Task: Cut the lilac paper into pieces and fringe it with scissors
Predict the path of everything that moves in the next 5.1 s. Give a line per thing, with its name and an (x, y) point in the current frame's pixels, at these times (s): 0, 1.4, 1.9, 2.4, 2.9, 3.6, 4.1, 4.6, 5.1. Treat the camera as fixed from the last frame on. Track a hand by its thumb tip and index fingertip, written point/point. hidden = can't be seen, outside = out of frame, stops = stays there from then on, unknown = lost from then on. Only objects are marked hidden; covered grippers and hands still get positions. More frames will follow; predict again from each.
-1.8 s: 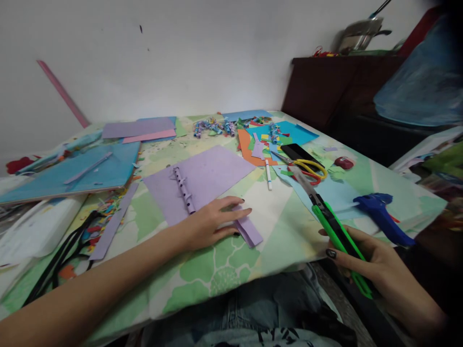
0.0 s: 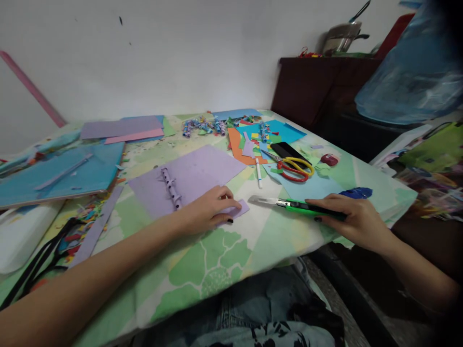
green utility knife: (298, 207) (293, 198) (287, 198) (290, 202) (290, 202) (287, 204) (285, 205) (282, 208) (276, 209)
left hand: (232, 215)/(242, 211) (227, 218)/(244, 208) (227, 220)/(241, 211) (229, 215)/(241, 216) (225, 215)/(244, 215) (225, 215)/(245, 215) (225, 216)/(246, 213) (222, 215)/(238, 217) (218, 216)/(237, 219)
right hand: (321, 215)/(305, 202) (313, 198)/(298, 189) (305, 198)/(291, 191) (310, 196)/(295, 194) (311, 198)/(296, 196) (306, 199)/(292, 198) (305, 199)/(290, 200) (302, 202)/(286, 200) (298, 202)/(282, 203)

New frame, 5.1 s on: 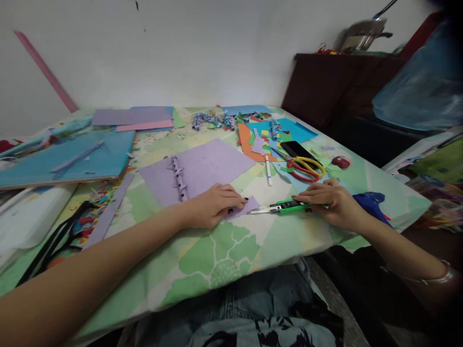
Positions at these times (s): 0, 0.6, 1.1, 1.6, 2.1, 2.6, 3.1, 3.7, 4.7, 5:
green utility knife: (287, 207) (284, 208) (283, 209) (303, 190) (281, 168) (238, 162) (239, 169) stops
red and yellow scissors: (297, 166) (297, 166) (297, 166) (297, 166) (297, 166) (297, 166) (293, 166) (295, 162) (271, 176) (262, 189)
lilac paper strip: (243, 208) (244, 209) (242, 208) (241, 207) (243, 205) (220, 180) (213, 186) (217, 187) (200, 180) (195, 176)
left hand: (227, 210)/(246, 214) (228, 210)/(246, 213) (228, 211)/(246, 213) (236, 208)/(244, 201) (239, 214)/(240, 201) (225, 190)/(220, 177) (212, 177)/(209, 165) (223, 190)/(223, 181) (213, 163)/(212, 164) (208, 154)/(209, 160)
right hand: (309, 202)/(292, 202) (303, 205)/(287, 203) (302, 206)/(285, 204) (316, 196)/(304, 186) (290, 179)/(285, 164) (249, 171)/(243, 160) (290, 164)/(292, 159) (296, 165)/(303, 154) (262, 185)/(256, 179) (252, 208)/(250, 198)

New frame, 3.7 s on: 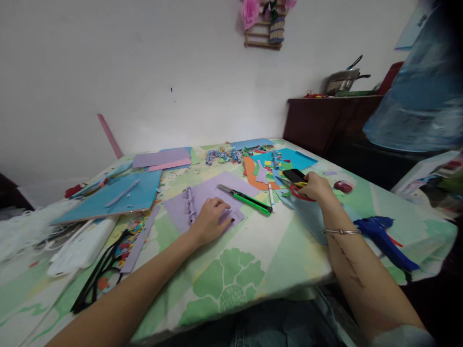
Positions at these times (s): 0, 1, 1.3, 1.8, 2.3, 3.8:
red and yellow scissors: (296, 189) (262, 207) (257, 217) (254, 220) stops
lilac paper strip: (226, 215) (211, 211) (207, 208) (205, 209) stops
left hand: (230, 218)/(231, 210) (220, 197)/(220, 196) (216, 191)/(218, 195) (213, 192)/(213, 200) stops
right hand: (298, 192)/(303, 181) (256, 214)/(254, 208) (250, 233)/(250, 224) (249, 236)/(247, 225) (242, 236)/(247, 228) (247, 233)/(247, 225)

